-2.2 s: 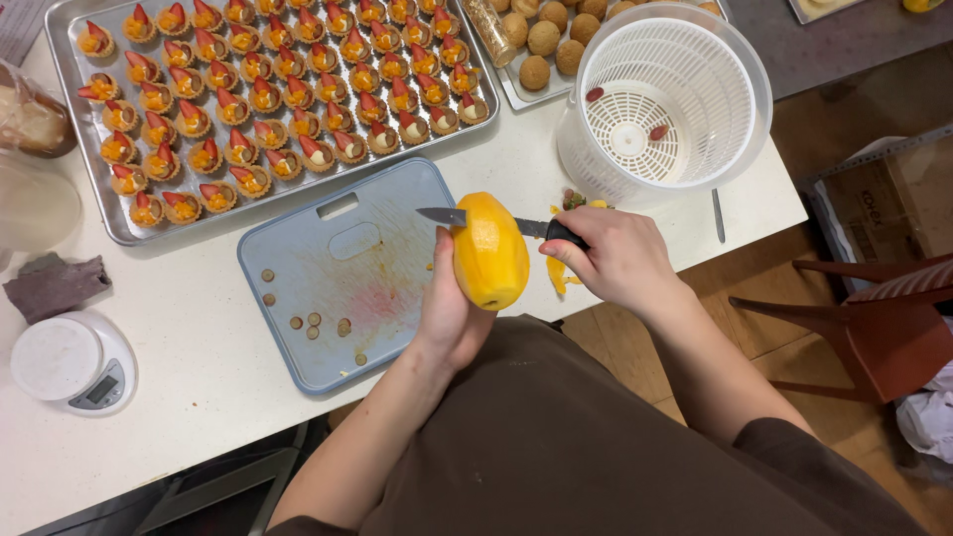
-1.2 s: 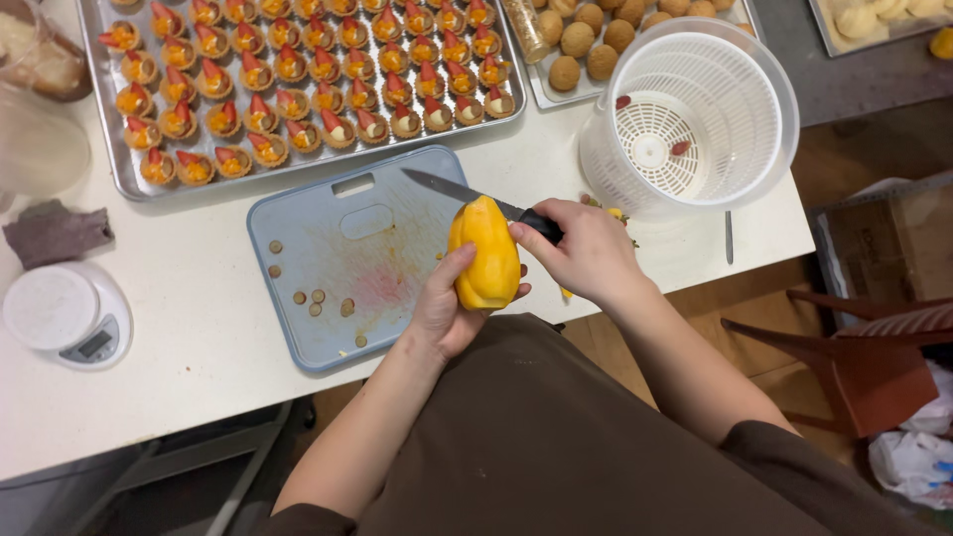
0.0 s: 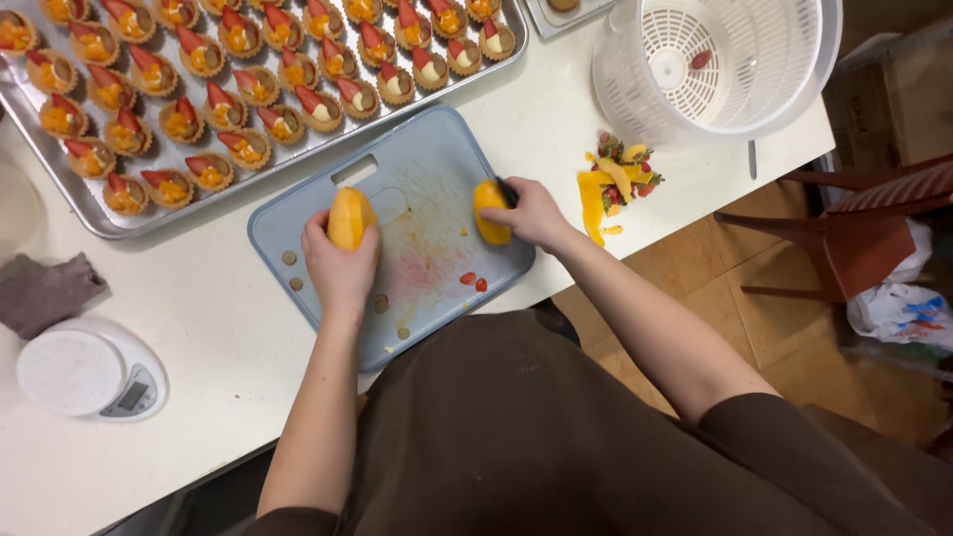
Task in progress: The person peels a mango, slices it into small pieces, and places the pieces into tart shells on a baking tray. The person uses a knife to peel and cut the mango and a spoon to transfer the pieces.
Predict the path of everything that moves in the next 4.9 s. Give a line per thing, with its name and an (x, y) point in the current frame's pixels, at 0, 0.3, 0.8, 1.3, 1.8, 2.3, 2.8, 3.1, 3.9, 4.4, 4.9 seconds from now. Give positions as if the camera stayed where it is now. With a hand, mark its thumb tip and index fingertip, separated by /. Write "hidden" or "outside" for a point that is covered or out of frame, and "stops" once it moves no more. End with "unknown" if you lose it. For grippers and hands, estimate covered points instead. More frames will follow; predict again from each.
black-handled kitchen knife: (502, 186) (448, 153) (484, 150) (471, 201) (464, 201) (463, 204) (500, 228) (478, 214) (485, 224) (498, 226) (472, 213)
large peeled mango: (350, 220) (332, 226) (298, 241) stops
small mango slice: (491, 211) (456, 188) (439, 185) stops
left hand: (368, 226)/(327, 211) (340, 227)/(293, 201) (480, 250)/(475, 239) (453, 234)/(433, 191) (446, 213)/(438, 187) (450, 215)/(439, 188) (450, 215)/(437, 189) (450, 214)/(434, 187) (451, 215)/(442, 191) stops
right hand: (483, 213)/(493, 198) (451, 197)/(458, 173) (471, 172)/(479, 157) (486, 232)/(484, 225) (483, 226)/(479, 214) (483, 228)/(480, 218) (523, 257)/(518, 243) (495, 236)/(490, 223) (503, 247)/(500, 235) (519, 253)/(514, 241) (490, 238)/(485, 223)

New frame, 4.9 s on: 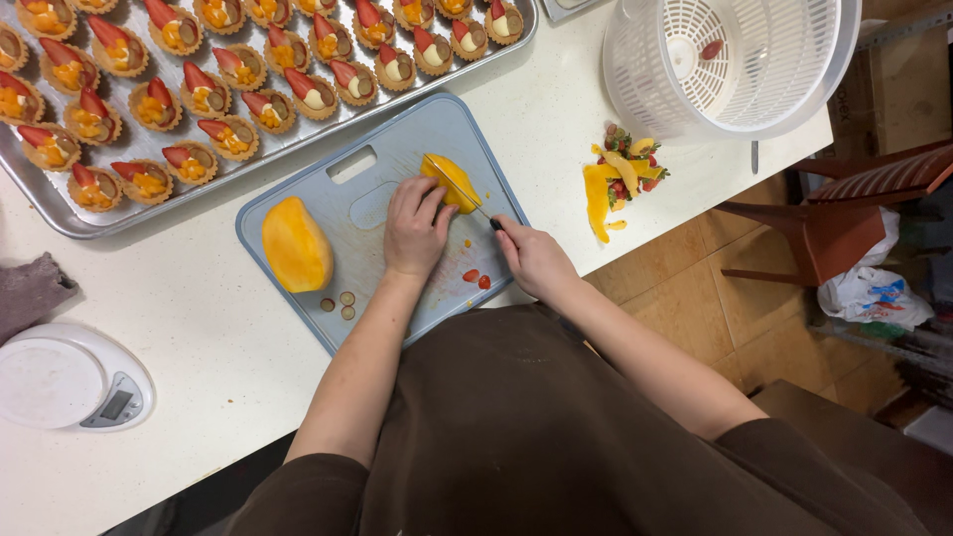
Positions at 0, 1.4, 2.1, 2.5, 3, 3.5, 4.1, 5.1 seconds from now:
black-handled kitchen knife: (479, 208) (484, 222) (502, 236) (494, 226) (478, 217) (501, 238) (477, 221) (496, 239)
left hand: (452, 209)/(442, 191) (449, 208)/(439, 192) (446, 206)/(438, 190) (443, 205)/(436, 191) (443, 203)/(435, 191) (440, 203)/(433, 190) stops
right hand: (499, 237)/(493, 219) (503, 246)/(497, 229) (520, 258)/(516, 242) (514, 253)/(508, 235) (498, 240)/(492, 223) (522, 263)/(516, 248) (501, 245)/(494, 229) (513, 262)/(509, 245)

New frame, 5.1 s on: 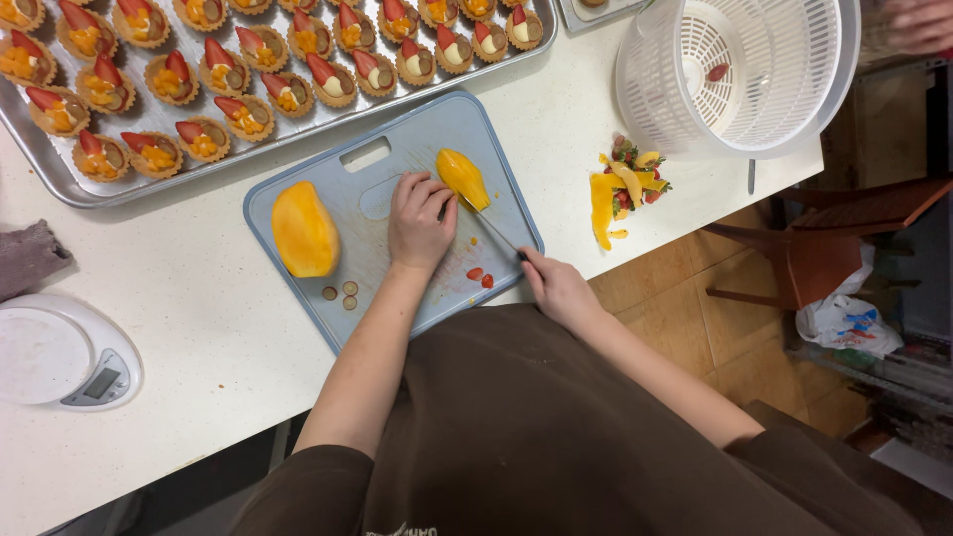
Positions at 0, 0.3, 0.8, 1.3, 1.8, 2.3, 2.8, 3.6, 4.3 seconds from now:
black-handled kitchen knife: (508, 243) (539, 266) (565, 182) (540, 202) (519, 161) (508, 184) (508, 185) (538, 167) (512, 194)
small mango slice: (462, 179) (462, 179) (462, 179) (462, 179) (470, 216) (475, 217) (474, 207) stops
left hand: (452, 199)/(450, 194) (455, 199)/(452, 194) (462, 214)/(453, 199) (478, 233)/(446, 214) (489, 225)/(445, 215) (491, 225)/(450, 213) (495, 226)/(480, 206) stops
right hand: (523, 266)/(519, 250) (561, 291)/(556, 278) (569, 211)/(566, 224) (547, 224)/(537, 235) (542, 178)/(545, 176) (539, 182)/(535, 179) (534, 180)/(530, 174) (569, 168)/(564, 160) (540, 194)/(535, 187)

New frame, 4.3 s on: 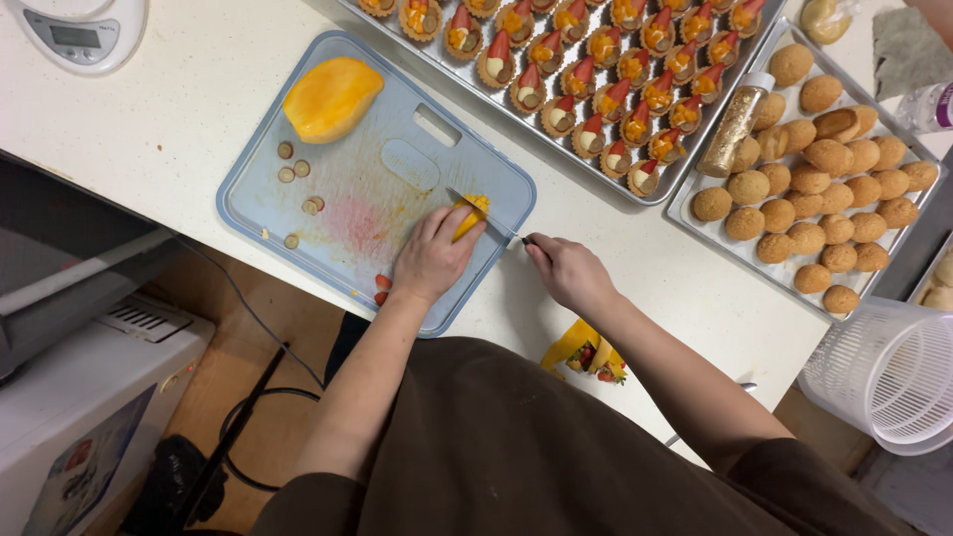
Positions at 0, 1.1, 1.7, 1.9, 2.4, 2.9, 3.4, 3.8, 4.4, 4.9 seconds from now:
black-handled kitchen knife: (509, 231) (515, 234) (533, 236) (516, 233) (523, 238) (519, 236) (511, 234) (536, 247) (547, 256) (538, 260)
left hand: (471, 241)/(480, 222) (483, 219)/(475, 205) (476, 229)/(467, 212) (476, 227)/(468, 210) (475, 224)/(469, 210) (475, 228)/(465, 211) (474, 227)/(464, 212) (474, 227)/(464, 211) (486, 231)/(479, 223) (471, 235)/(460, 226)
right hand: (529, 249)/(528, 244) (534, 251)/(534, 249) (551, 254)/(550, 253) (533, 252)/(532, 251) (543, 256)/(544, 255) (537, 253)/(537, 253) (531, 251)/(531, 249) (557, 263)/(556, 264) (571, 277)/(567, 279) (558, 277)/(554, 278)

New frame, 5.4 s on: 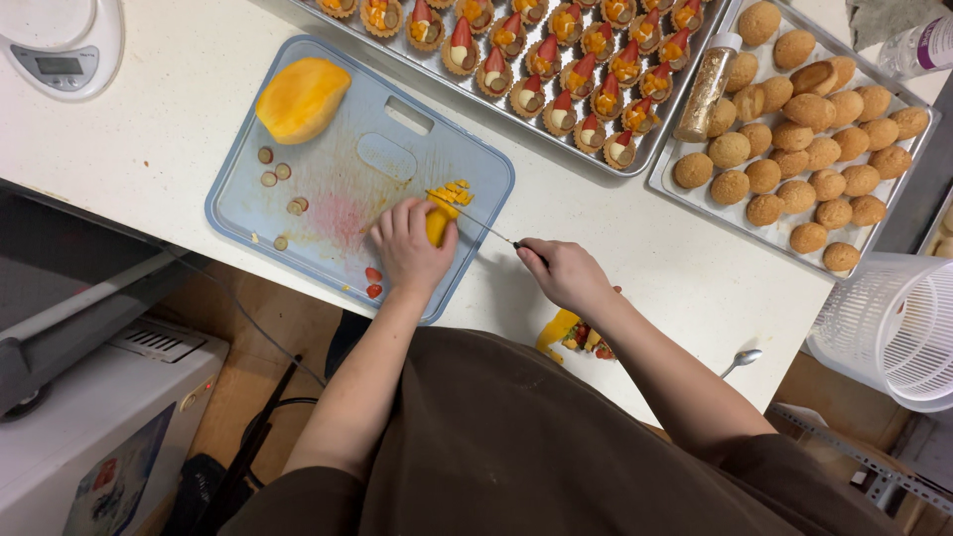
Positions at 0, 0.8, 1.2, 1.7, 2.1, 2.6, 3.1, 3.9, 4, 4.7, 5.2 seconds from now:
black-handled kitchen knife: (499, 235) (503, 237) (507, 238) (485, 234) (521, 247) (484, 237) (490, 238) (478, 240) (479, 240) (483, 242) (501, 245)
right hand: (520, 252)/(520, 251) (525, 253)/(527, 253) (528, 255)/(529, 253) (505, 246)/(507, 246) (540, 260)/(543, 260) (504, 250)/(506, 249) (511, 253)/(516, 253) (499, 250)/(501, 250) (500, 250)/(503, 249) (503, 253)/(504, 251) (522, 260)/(527, 261)

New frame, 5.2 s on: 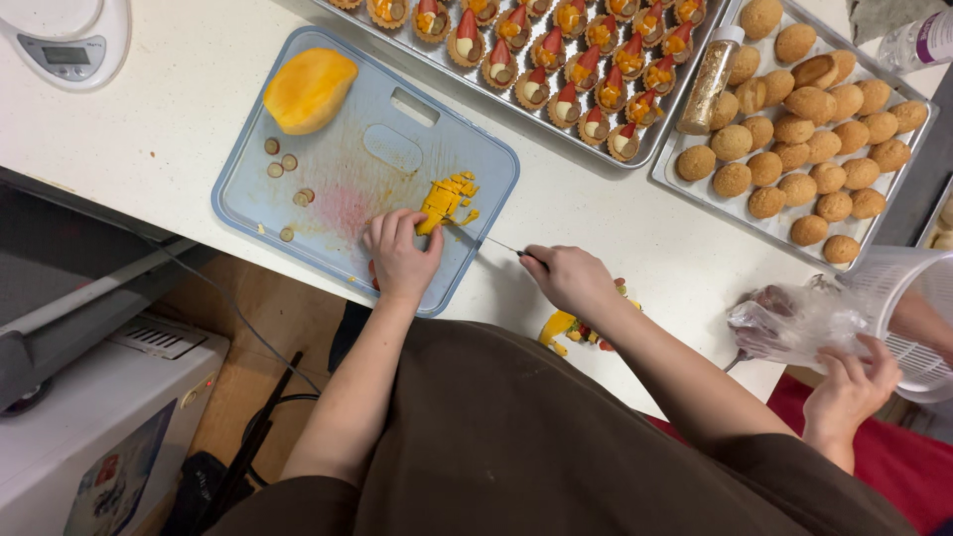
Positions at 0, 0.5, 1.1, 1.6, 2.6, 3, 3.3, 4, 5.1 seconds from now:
black-handled kitchen knife: (502, 246) (481, 240) (502, 249) (479, 239) (474, 239) (496, 253) (503, 253) (456, 233) (524, 252)
left hand: (436, 229)/(423, 220) (435, 229)/(422, 221) (434, 229)/(422, 222) (435, 229)/(423, 223) (432, 228)/(422, 221) (430, 226)/(420, 222) (433, 224)/(422, 217) (357, 192)/(358, 183) (292, 102)/(258, 44)
right hand: (522, 261)/(526, 262) (501, 255)/(503, 255) (523, 265)/(527, 266) (499, 254)/(501, 254) (494, 253)/(498, 253) (516, 267)/(522, 269) (523, 271)/(524, 270) (478, 255)/(475, 259) (494, 277)/(508, 262)

